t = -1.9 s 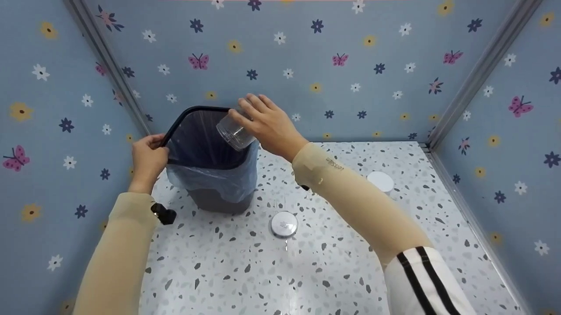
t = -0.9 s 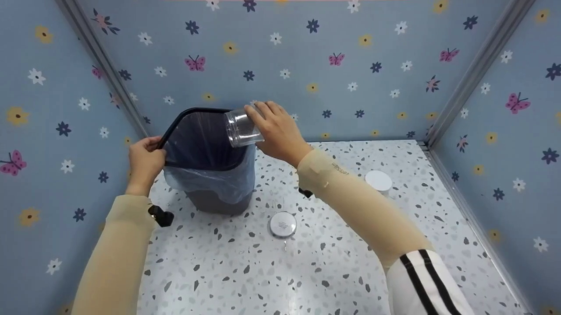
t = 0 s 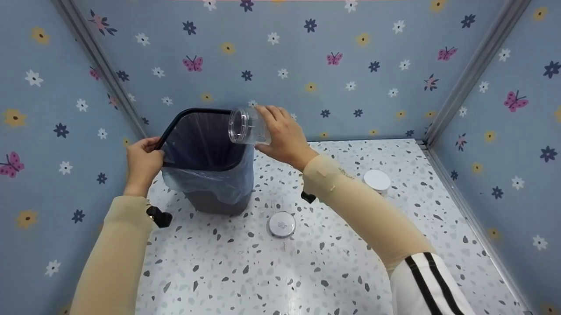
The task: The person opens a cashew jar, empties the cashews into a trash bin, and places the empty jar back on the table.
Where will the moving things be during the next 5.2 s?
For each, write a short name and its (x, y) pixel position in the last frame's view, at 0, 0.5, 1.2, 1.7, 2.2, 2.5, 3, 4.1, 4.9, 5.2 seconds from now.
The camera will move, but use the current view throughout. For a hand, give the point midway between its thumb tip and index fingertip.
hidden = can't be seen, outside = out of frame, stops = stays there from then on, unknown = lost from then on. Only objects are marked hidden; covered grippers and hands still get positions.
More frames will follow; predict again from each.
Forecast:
empty clear plastic jar: (251, 126) (256, 126) (263, 127) (269, 129) (275, 132) (278, 133) (282, 136) (292, 145) (297, 151) (299, 155)
right hand: (250, 123) (255, 124) (263, 127) (269, 128) (273, 131) (276, 132) (279, 135) (288, 144) (293, 152) (294, 154)

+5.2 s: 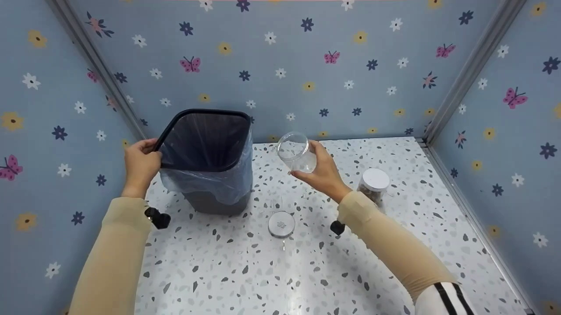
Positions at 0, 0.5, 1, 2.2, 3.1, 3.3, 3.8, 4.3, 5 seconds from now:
empty clear plastic jar: (297, 154) (300, 158) (301, 164) (306, 175) (310, 184) (309, 186) (310, 192) (310, 196) (308, 202)
right hand: (292, 154) (295, 158) (296, 163) (301, 175) (304, 183) (304, 185) (304, 191) (304, 195) (303, 202)

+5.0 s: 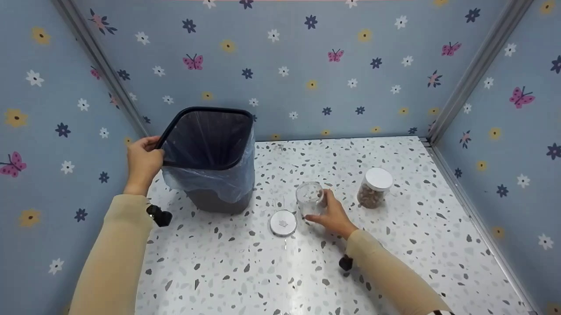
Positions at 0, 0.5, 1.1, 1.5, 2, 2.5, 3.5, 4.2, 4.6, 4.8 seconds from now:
right hand: (305, 201) (306, 202) (308, 201) (309, 202) (309, 203) (310, 203) (313, 199) (315, 197) (318, 195) (320, 194)

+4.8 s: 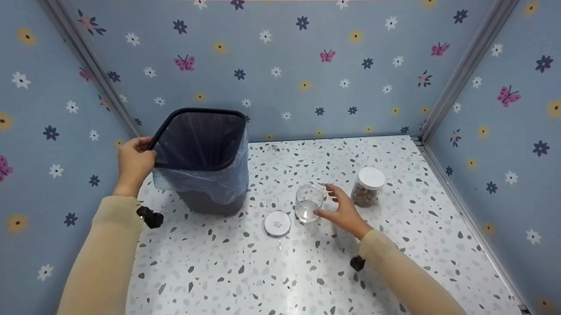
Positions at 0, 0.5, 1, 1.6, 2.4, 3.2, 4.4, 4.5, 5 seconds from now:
left hand: (147, 141) (148, 140) (149, 139) (147, 137) (153, 133) (171, 133) (205, 139) (207, 140) (219, 147)
right hand: (314, 194) (318, 191) (322, 190) (323, 186) (330, 180) (336, 175) (350, 170) (351, 169) (356, 169)

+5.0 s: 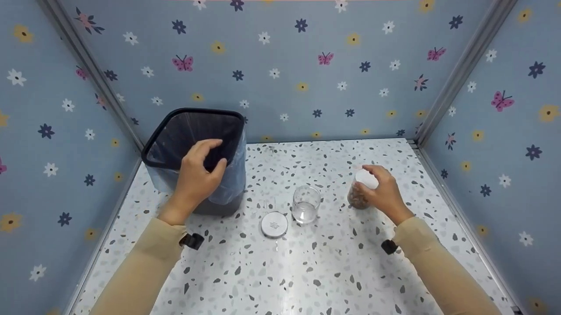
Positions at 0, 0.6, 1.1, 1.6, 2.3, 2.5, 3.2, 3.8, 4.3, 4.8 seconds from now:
cashew jar with white lid: (362, 189) (363, 189) (363, 189) (363, 190) (362, 189) (362, 189) (361, 189) (361, 189) (361, 192) (357, 199)
left hand: (217, 147) (233, 155) (243, 161) (252, 167) (263, 181) (267, 185) (274, 192) (277, 197) (280, 201) (282, 204)

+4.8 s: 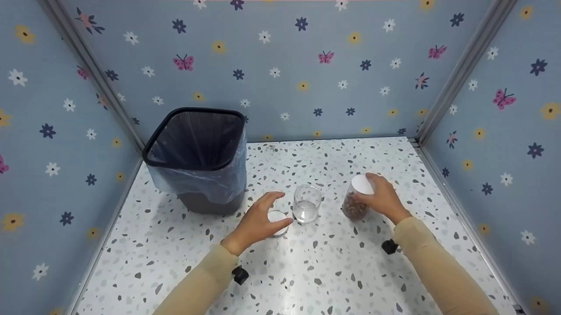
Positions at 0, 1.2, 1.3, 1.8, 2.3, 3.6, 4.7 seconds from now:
cashew jar with white lid: (358, 198) (347, 211) (346, 211) (340, 209) (336, 208) (323, 206) (314, 203)
left hand: (283, 203) (293, 206) (294, 206) (297, 206) (304, 207) (315, 206) (305, 204)
right hand: (354, 180) (341, 189) (340, 189) (334, 189) (331, 188) (321, 188) (315, 188)

